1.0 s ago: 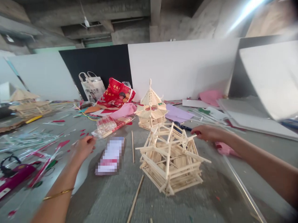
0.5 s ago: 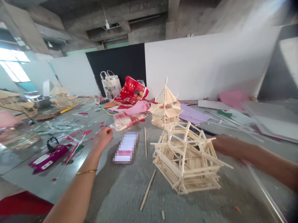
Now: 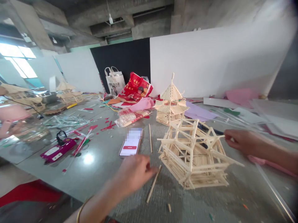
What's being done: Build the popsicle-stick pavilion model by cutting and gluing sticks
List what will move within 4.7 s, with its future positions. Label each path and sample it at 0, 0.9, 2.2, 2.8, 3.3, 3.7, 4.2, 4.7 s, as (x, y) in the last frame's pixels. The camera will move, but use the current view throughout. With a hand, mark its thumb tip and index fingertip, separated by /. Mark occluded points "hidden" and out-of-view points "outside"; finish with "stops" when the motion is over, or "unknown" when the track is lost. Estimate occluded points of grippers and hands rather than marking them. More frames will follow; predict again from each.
long wooden stick: (154, 183) (141, 153) (185, 97) (188, 101) (193, 106) (193, 104) (190, 104) (168, 79)
left hand: (156, 167)/(147, 171) (145, 149)/(143, 146) (193, 92)/(190, 94) (198, 93)/(196, 96) (200, 96)/(198, 98) (200, 96)/(197, 98) (204, 100)/(202, 104) (181, 80)/(182, 79)
right hand: (228, 141)/(230, 142) (226, 136)/(229, 138) (238, 121)/(243, 130) (201, 109)/(199, 118) (203, 115)/(202, 120) (203, 116)/(202, 119) (200, 113)/(201, 120) (218, 122)/(214, 124)

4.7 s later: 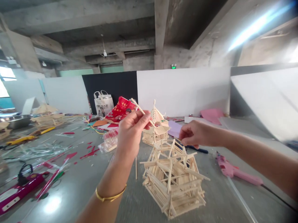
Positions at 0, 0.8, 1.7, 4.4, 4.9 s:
long wooden stick: (143, 113) (139, 110) (142, 110) (143, 194) hidden
right hand: (184, 143)/(183, 144) (183, 147)/(181, 147) (182, 144)/(180, 147) (186, 140)/(191, 143) unknown

